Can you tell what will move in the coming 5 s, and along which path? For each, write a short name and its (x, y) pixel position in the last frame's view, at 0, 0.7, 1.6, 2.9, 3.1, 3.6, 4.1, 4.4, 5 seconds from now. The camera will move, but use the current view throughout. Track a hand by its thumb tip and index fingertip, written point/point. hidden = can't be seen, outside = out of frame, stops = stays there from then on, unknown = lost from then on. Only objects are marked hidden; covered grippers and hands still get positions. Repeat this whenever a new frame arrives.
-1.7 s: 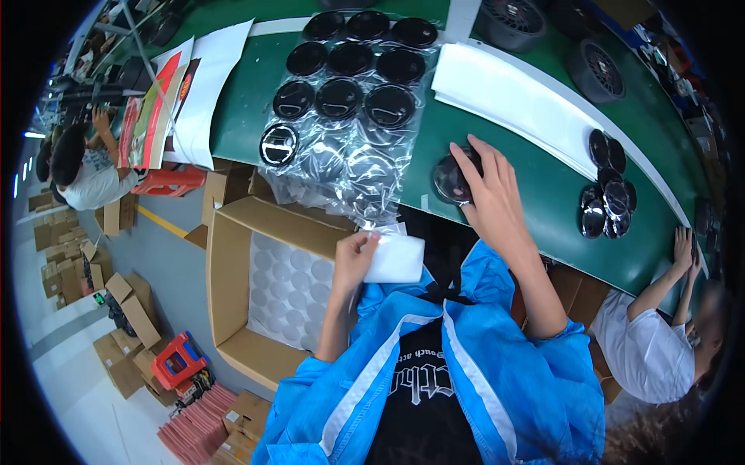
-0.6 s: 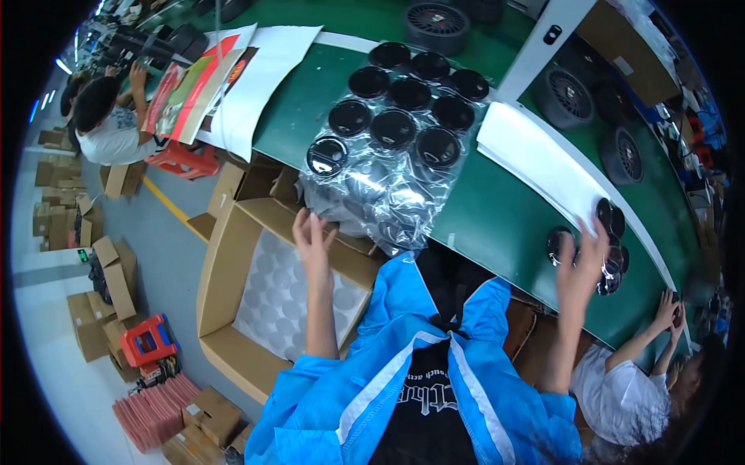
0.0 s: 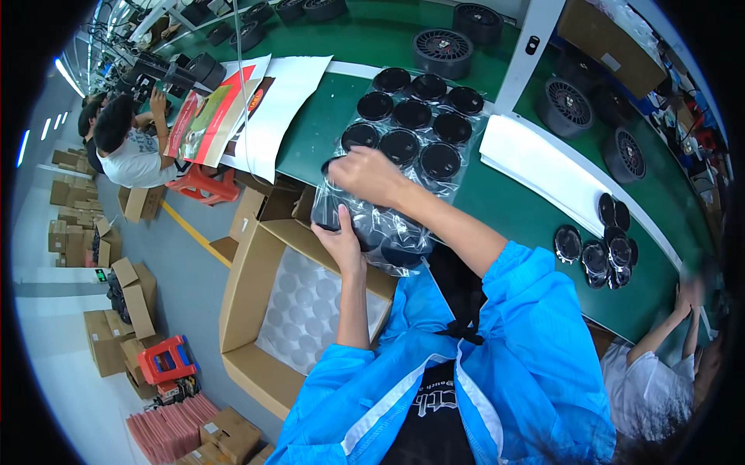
glossy black round cap: (334, 172) (490, 229) (526, 240) stops
glossy black round cap: (440, 162) (440, 162) (508, 117) (493, 220) (498, 219) (507, 217) stops
white sticker backing sheet: hidden hidden hidden (551, 179) (552, 178) (502, 248) (493, 262) (474, 273) (488, 283)
left hand: (341, 205)/(328, 204) (323, 215)/(293, 204) (438, 231)/(439, 213) (506, 265)/(525, 231) (511, 258)/(530, 221) (473, 249)/(482, 231) (468, 259)/(467, 261) (464, 248)/(460, 256) (488, 256)/(487, 262)
right hand: (338, 170)/(339, 157) (485, 248)/(500, 213) (523, 119)/(512, 126) (533, 181)/(534, 176) (534, 181)/(535, 176) (476, 292)/(473, 274) (530, 239)/(533, 218) (538, 246)/(544, 221) (502, 272)/(503, 252)

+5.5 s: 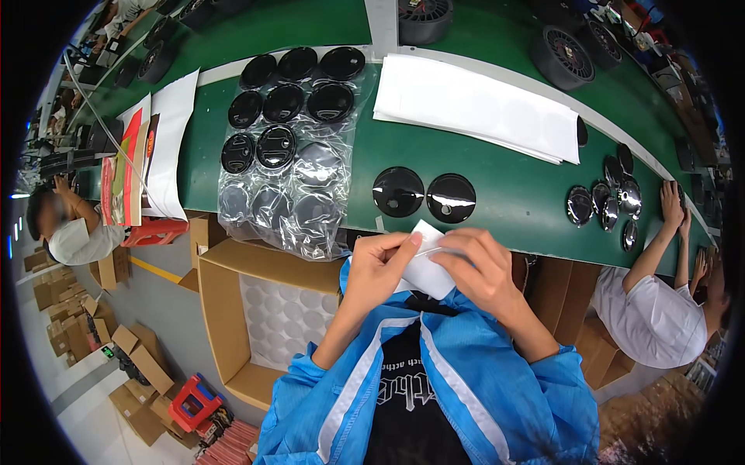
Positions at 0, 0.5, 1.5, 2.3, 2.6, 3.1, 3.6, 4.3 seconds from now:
white sticker backing sheet: (426, 263) (420, 250) (425, 286) (426, 284) (452, 235) (396, 278) (402, 275) (407, 280)
clear round protective film: hidden (432, 254) (454, 199) (451, 199) (451, 199) (451, 199) (451, 199) hidden
clear round protective film: hidden hidden hidden hidden hidden hidden (409, 269) (402, 193)
left hand: (416, 238)/(421, 245) (406, 225)/(410, 235) (425, 259)/(424, 249) (419, 254)/(417, 249) (424, 241)/(426, 243) (400, 278)/(405, 273) (383, 259)/(387, 262) (403, 263)/(395, 258)
right hand: (446, 259)/(438, 252) (444, 272)/(436, 263) (473, 188)/(469, 185) (476, 201)/(474, 183) (475, 233)/(477, 197) (416, 284)/(412, 271) (429, 279)/(422, 270) (423, 176)/(424, 175)

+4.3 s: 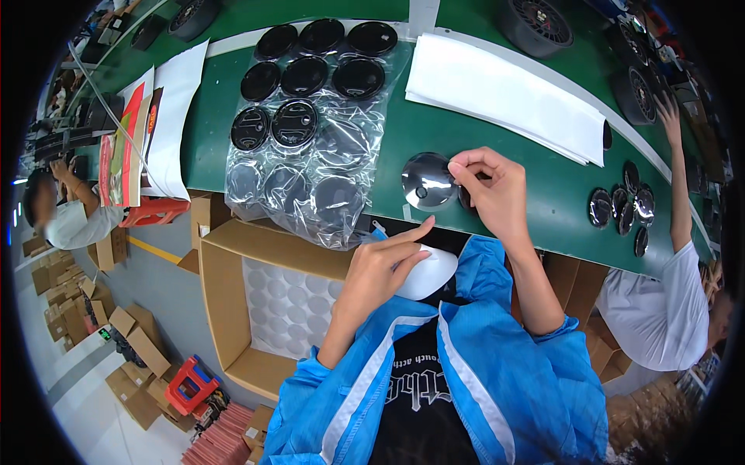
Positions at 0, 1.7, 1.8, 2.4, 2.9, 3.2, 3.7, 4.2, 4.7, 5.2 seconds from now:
glossy black round cap: (471, 195) (601, 197) (601, 197) hidden hidden hidden hidden hidden hidden hidden
glossy black round cap: (428, 181) (592, 199) (600, 207) stops
glossy black round cap: (293, 123) (293, 123) (293, 123) (291, 114) (454, 166) (448, 177) (447, 170) stops
glossy black round cap: (250, 128) (250, 128) (250, 128) (250, 128) (250, 128) (250, 128) (250, 128) (257, 56) (510, 181) (505, 183)
white sticker backing sheet: (428, 272) (416, 288) (416, 287) (375, 263) (406, 286) (398, 283) (355, 268) (366, 262) (368, 295) (407, 263)
clear round protective film: (428, 180) (592, 200) (592, 200) hidden hidden hidden hidden hidden hidden hidden
left hand: (426, 253)/(417, 248) (404, 263)/(404, 263) (403, 261)/(403, 262) (365, 220)/(353, 231) (383, 256)/(373, 265) (384, 258)/(373, 262) (344, 240)/(336, 244) (359, 229)/(352, 234) (335, 286)/(339, 285) (375, 226)/(386, 227)
right hand: (453, 165)/(453, 163) (561, 195)/(575, 160) (572, 193)/(589, 159) (291, 129)/(287, 113) (466, 170)/(476, 144) (438, 205)/(451, 151) (301, 163)/(293, 103) (244, 36)/(259, 35) (527, 180)/(526, 170) (483, 207)/(520, 151)

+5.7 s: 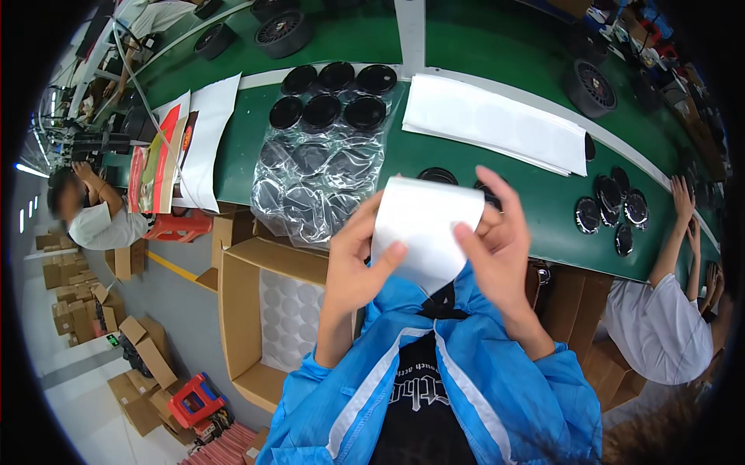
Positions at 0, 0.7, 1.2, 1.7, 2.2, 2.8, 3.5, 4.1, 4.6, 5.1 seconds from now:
white sticker backing sheet: (426, 227) (425, 275) (438, 264) (437, 271) (438, 271) (437, 253) (421, 269) (425, 258) (416, 260) (425, 280)
clear round protective film: hidden hidden hidden hidden hidden hidden hidden hidden (449, 221) (437, 193)
left hand: (400, 223)/(404, 216) (416, 251)/(420, 246) (435, 248)/(430, 245) (434, 257)/(424, 254) (433, 256)/(425, 254) (418, 240)/(423, 238) (413, 257)/(416, 259) (418, 243)/(419, 252) (389, 228)/(390, 231) (423, 260)/(405, 267)
right hand: (444, 237)/(456, 181) (451, 272)/(443, 255) (515, 196)/(514, 194) (511, 194)/(510, 193) (511, 195)/(511, 192) (455, 269)/(476, 213) (442, 270)/(433, 253) (442, 260)/(438, 245) (466, 232)/(466, 224) (460, 188)/(460, 186)

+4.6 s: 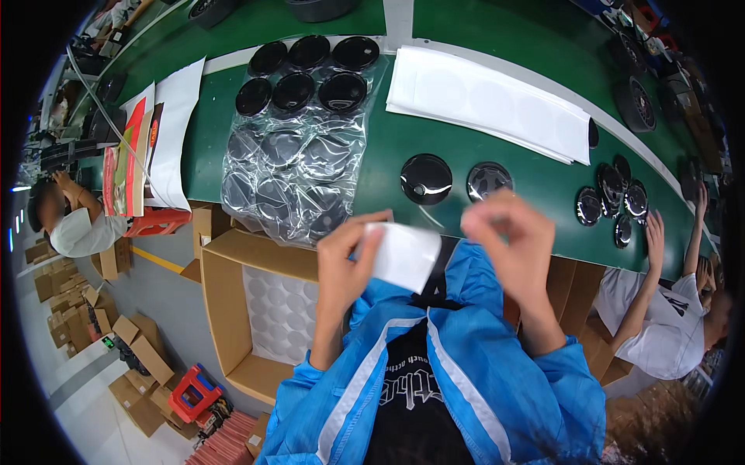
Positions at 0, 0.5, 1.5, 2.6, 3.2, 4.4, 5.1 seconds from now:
glossy black round cap: (426, 179) (426, 179) (426, 179) (573, 202) hidden (587, 205) (587, 205)
glossy black round cap: (489, 183) (489, 183) (489, 183) (584, 196) hidden hidden hidden
glossy black round cap: (342, 92) (342, 92) (342, 92) (342, 92) (340, 91) hidden (443, 170)
glossy black round cap: (293, 92) (293, 92) (293, 92) (293, 92) (293, 92) (293, 92) (336, 45)
white sticker backing sheet: (404, 256) (415, 275) (416, 280) hidden hidden hidden hidden
clear round protective film: (441, 219) (426, 180) (431, 182) hidden hidden hidden hidden
left hand: (373, 222)/(374, 225) (411, 254)/(393, 261) (409, 257)/(396, 262) (277, 227)/(257, 220) (369, 174)/(360, 148) (343, 165)/(326, 140) (344, 162)/(326, 139)
right hand: (460, 231)/(460, 222) (452, 174)/(451, 172) (457, 186)/(460, 166) (560, 197)/(566, 172) (345, 101)/(333, 82) (371, 159)/(368, 102) (354, 28)/(354, 31)

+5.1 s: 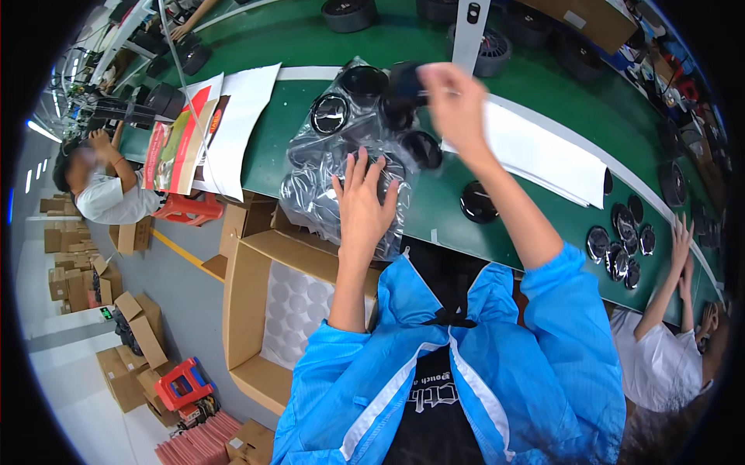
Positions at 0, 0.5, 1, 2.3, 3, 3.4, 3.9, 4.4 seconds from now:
glossy black round cap: (409, 84) (523, 223) stops
white sticker backing sheet: hidden (524, 150) (519, 148) (488, 236) (496, 261) (495, 275) (493, 258) (485, 293)
clear round protective film: hidden hidden hidden hidden hidden hidden (505, 265) (518, 224)
left hand: (394, 185)/(380, 163) (388, 188)/(377, 168) (472, 232)/(482, 191) (458, 252)/(457, 242) (494, 240)/(497, 246) (491, 245)/(488, 262) (474, 233)/(472, 245) (484, 272)/(485, 266)
right hand: (423, 72)/(421, 74) (539, 223)/(554, 207) (510, 165)/(510, 156) (515, 262)/(520, 246) (508, 254)/(506, 235) (511, 273)/(511, 260) (515, 294)/(518, 284) (536, 218)/(536, 219)

